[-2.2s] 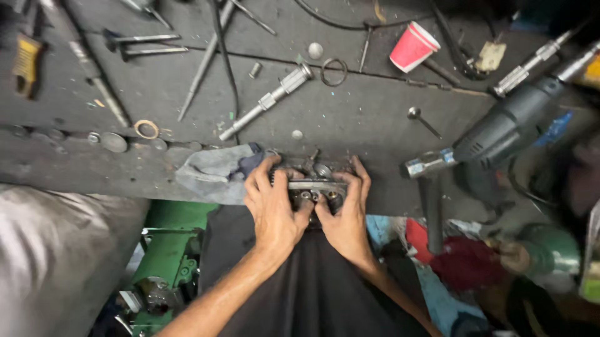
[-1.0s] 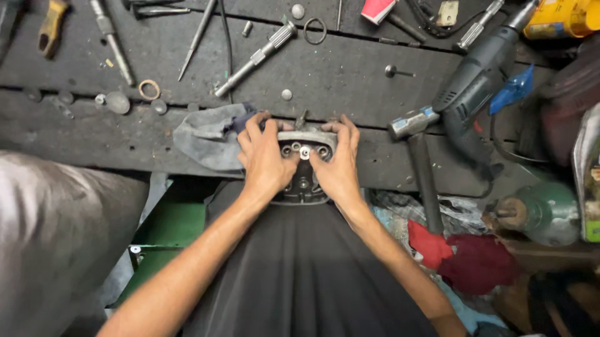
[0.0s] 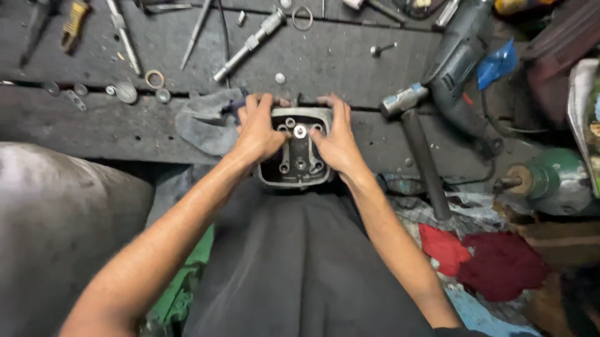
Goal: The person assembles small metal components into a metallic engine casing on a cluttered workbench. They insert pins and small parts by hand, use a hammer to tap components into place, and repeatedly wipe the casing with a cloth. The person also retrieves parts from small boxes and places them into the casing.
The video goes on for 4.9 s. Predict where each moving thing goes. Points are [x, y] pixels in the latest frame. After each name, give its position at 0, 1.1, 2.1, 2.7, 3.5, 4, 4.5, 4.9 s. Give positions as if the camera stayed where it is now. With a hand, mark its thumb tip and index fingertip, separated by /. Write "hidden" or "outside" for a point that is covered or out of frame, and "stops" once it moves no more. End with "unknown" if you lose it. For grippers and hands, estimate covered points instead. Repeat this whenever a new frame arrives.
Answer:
knurled steel punch: [251, 44] [272, 19] [304, 100] [314, 102] [312, 96] [313, 103] [314, 96] [316, 103]
black-handled hammer: [417, 140] [417, 140] [413, 132] [411, 132] hidden [389, 173] hidden [371, 187]
left hand: [289, 136]/[281, 104] [273, 59]/[266, 30] [307, 108]/[320, 90] [341, 112]/[313, 121] [335, 113]/[311, 116] [332, 114]/[324, 114] [335, 109]/[312, 117] [334, 116]/[324, 115]
right hand: [311, 132]/[321, 101] [330, 113]/[340, 95] [401, 133]/[426, 124] [396, 134]/[411, 124] [397, 75]/[366, 64] [342, 105]/[334, 107] [452, 76]/[408, 38] [341, 109]/[346, 122]

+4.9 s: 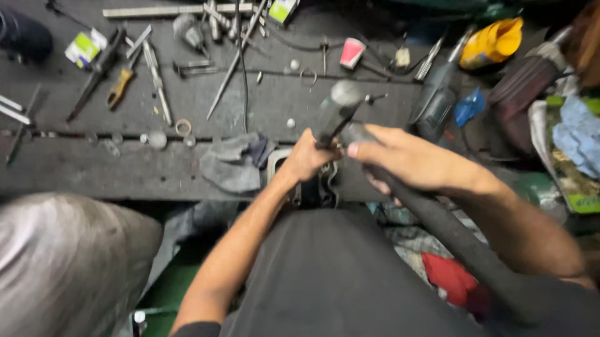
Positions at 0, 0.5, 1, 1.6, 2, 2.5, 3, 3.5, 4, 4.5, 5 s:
knurled steel punch: [322, 145] [299, 108] [292, 86] [283, 91] stops
black-handled hammer: [403, 192] [396, 171] stops
dark engine valve: [375, 97] [375, 97] [375, 97] [365, 106] [323, 144] [317, 155] [314, 161] hidden hidden hidden [398, 134]
left hand: [338, 155]/[329, 155] [323, 104]/[310, 113] [282, 93]/[292, 77] [284, 127]/[284, 118] [286, 128]/[287, 123] [287, 129]/[288, 124] [288, 129]/[289, 124] [289, 130]/[289, 124] [291, 130]/[292, 126] [304, 137]/[294, 128] [330, 159]/[305, 131]
right hand: [351, 149]/[354, 160] [382, 157]/[374, 155] [390, 157]/[409, 157] [358, 128]/[368, 123] [323, 147]/[330, 128] [319, 152]/[323, 135] [317, 169]/[313, 155] [307, 163]/[310, 159] [310, 161]/[316, 154] [308, 166]/[312, 160] [415, 123]/[435, 116]

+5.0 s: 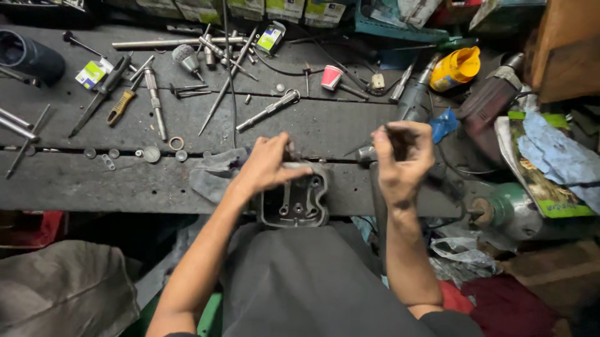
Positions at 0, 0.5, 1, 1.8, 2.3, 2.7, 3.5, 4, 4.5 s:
metal engine cylinder head: [293, 194] [315, 195] [305, 201] [309, 198] [311, 197] stops
dark engine valve: [367, 142] [368, 179] [326, 202] [326, 202] [324, 202] [325, 200] [324, 201] [323, 201] [324, 196]
left hand: [312, 171]/[289, 147] [305, 243]/[309, 237] [305, 248]/[299, 248] [313, 216]/[297, 202] [312, 215]/[295, 202] [313, 214]/[293, 202] [313, 213]/[297, 198] stops
right hand: [381, 132]/[397, 125] [381, 165]/[389, 164] [327, 200]/[334, 197] [325, 219]/[319, 204] [323, 219]/[319, 201] stops

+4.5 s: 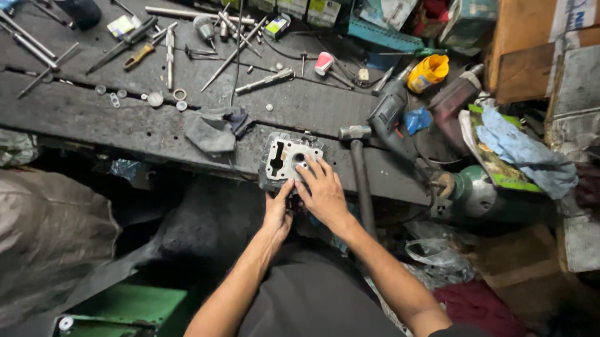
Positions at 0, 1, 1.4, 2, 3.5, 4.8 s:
metal engine cylinder head: [292, 162] [292, 163] [294, 140] [299, 128] stops
left hand: [291, 182]/[280, 174] [290, 186]/[280, 182] [297, 161]/[287, 128] [293, 152]/[293, 101] [293, 146]/[299, 103] [294, 151]/[299, 105]
right hand: [297, 185]/[298, 168] [304, 169]/[300, 157] [309, 119]/[298, 111] [310, 114]/[300, 105] [313, 110]/[305, 106] [318, 111]/[306, 104]

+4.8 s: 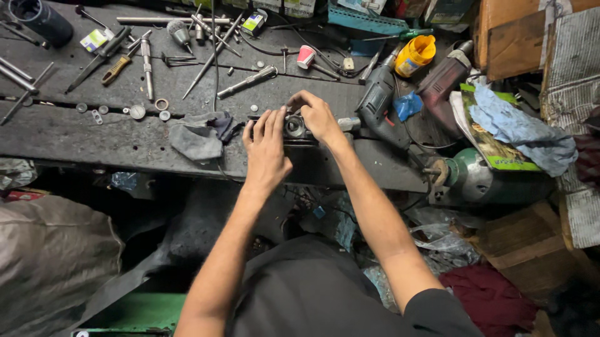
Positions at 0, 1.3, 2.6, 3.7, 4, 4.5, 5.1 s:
left hand: [283, 154]/[282, 106] [280, 153]/[282, 107] [279, 171]/[283, 120] [283, 148]/[282, 104] [295, 159]/[278, 114] [280, 155]/[281, 110] [286, 155]/[282, 109]

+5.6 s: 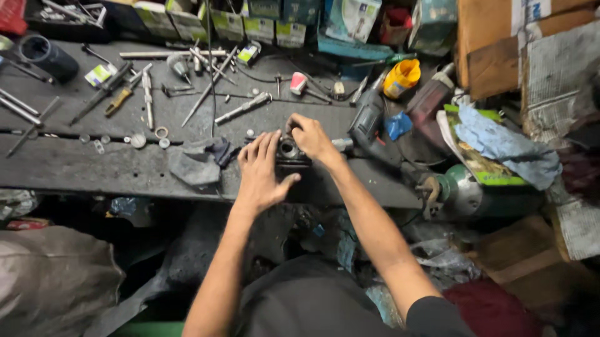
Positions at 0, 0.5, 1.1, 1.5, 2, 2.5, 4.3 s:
metal engine cylinder head: [282, 152] [282, 146] [275, 153] [273, 187] [269, 187] [282, 172] hidden
left hand: [294, 179]/[275, 136] [284, 171]/[278, 127] [267, 158]/[219, 144] [270, 201]/[270, 195] [271, 201]/[268, 194] [279, 188]/[292, 200] outside
right hand: [295, 130]/[291, 127] [294, 124]/[290, 121] [294, 130]/[288, 128] [284, 206]/[279, 194] [274, 198]/[269, 183] [433, 72]/[442, 60] [266, 121]/[267, 124]

